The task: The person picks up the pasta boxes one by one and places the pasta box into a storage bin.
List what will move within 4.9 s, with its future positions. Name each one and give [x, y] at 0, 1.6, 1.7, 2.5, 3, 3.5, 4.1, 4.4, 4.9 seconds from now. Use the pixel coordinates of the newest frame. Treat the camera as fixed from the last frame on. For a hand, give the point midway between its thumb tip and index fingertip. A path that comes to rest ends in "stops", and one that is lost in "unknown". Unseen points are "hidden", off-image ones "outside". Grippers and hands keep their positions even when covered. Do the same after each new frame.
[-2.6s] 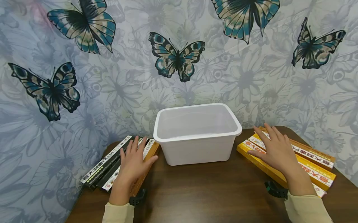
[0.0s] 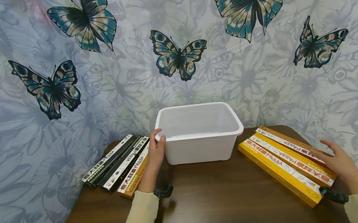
orange-brown pasta box: [292, 144] [293, 143] [292, 142] [291, 136] [291, 134] [284, 123] [273, 116] [262, 115] [247, 116]
right hand: [323, 145] [322, 153] [322, 150] [319, 134] [321, 132] [317, 125] [311, 117] [303, 114] [289, 113]

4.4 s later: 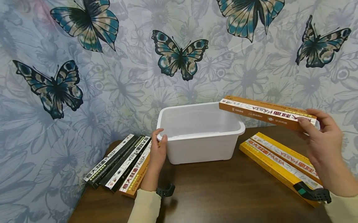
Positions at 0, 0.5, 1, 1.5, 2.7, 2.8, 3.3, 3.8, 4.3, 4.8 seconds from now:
orange-brown pasta box: [266, 113] [253, 115] [241, 120] [230, 121] [217, 130] [216, 130] [212, 131] hidden hidden hidden
right hand: [305, 114] [291, 112] [277, 111] [261, 109] [233, 112] [232, 113] [225, 121] [223, 123] [223, 121] [226, 122]

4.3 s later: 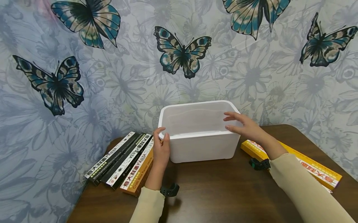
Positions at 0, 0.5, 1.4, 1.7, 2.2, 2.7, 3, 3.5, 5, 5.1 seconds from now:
yellow pasta box: [301, 159] [301, 159] [301, 159] [301, 159] [301, 159] [301, 159] [301, 159] [301, 159] [292, 156] [291, 156]
right hand: [225, 120] [229, 120] [253, 129] [262, 134] [275, 138] [287, 142] [292, 146] [301, 150] [300, 160] [300, 160]

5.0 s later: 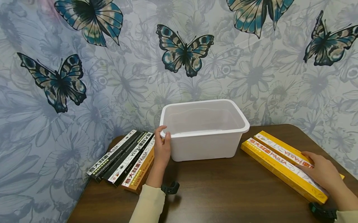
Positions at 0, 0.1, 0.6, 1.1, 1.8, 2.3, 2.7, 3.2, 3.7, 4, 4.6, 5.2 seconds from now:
yellow pasta box: [294, 155] [294, 155] [294, 155] [294, 150] [292, 133] [282, 123] [265, 117] [241, 118] [225, 119] [223, 121] [226, 120] [214, 125]
right hand: [303, 160] [303, 160] [303, 160] [304, 157] [303, 140] [295, 131] [280, 124] [259, 123] [242, 123] [241, 122] [250, 115] [240, 114]

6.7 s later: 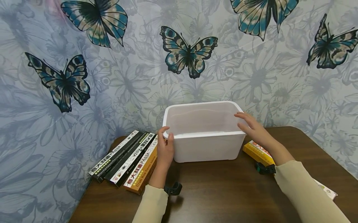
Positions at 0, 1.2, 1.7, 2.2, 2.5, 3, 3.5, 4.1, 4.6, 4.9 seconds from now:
yellow pasta box: [261, 154] [261, 154] [261, 154] [261, 154] [261, 154] [283, 168] [284, 167] [285, 163] [286, 157] [287, 155]
right hand: [237, 120] [264, 139] [279, 153] [290, 167] [296, 176] [300, 180] [301, 177] [306, 169] [311, 165] [312, 160]

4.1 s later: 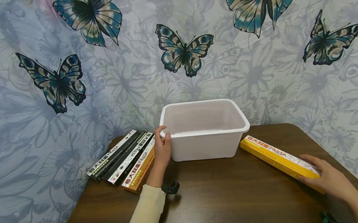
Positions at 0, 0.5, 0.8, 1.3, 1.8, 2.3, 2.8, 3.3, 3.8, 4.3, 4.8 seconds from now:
yellow pasta box: [281, 160] [282, 154] [283, 152] [285, 147] [286, 145] [289, 143] [292, 135] [292, 121] [278, 112] [261, 112] [247, 112]
right hand: [302, 166] [307, 162] [309, 157] [316, 145] [319, 143] [323, 140] [330, 136] [336, 124] [320, 113] [299, 109] [279, 107]

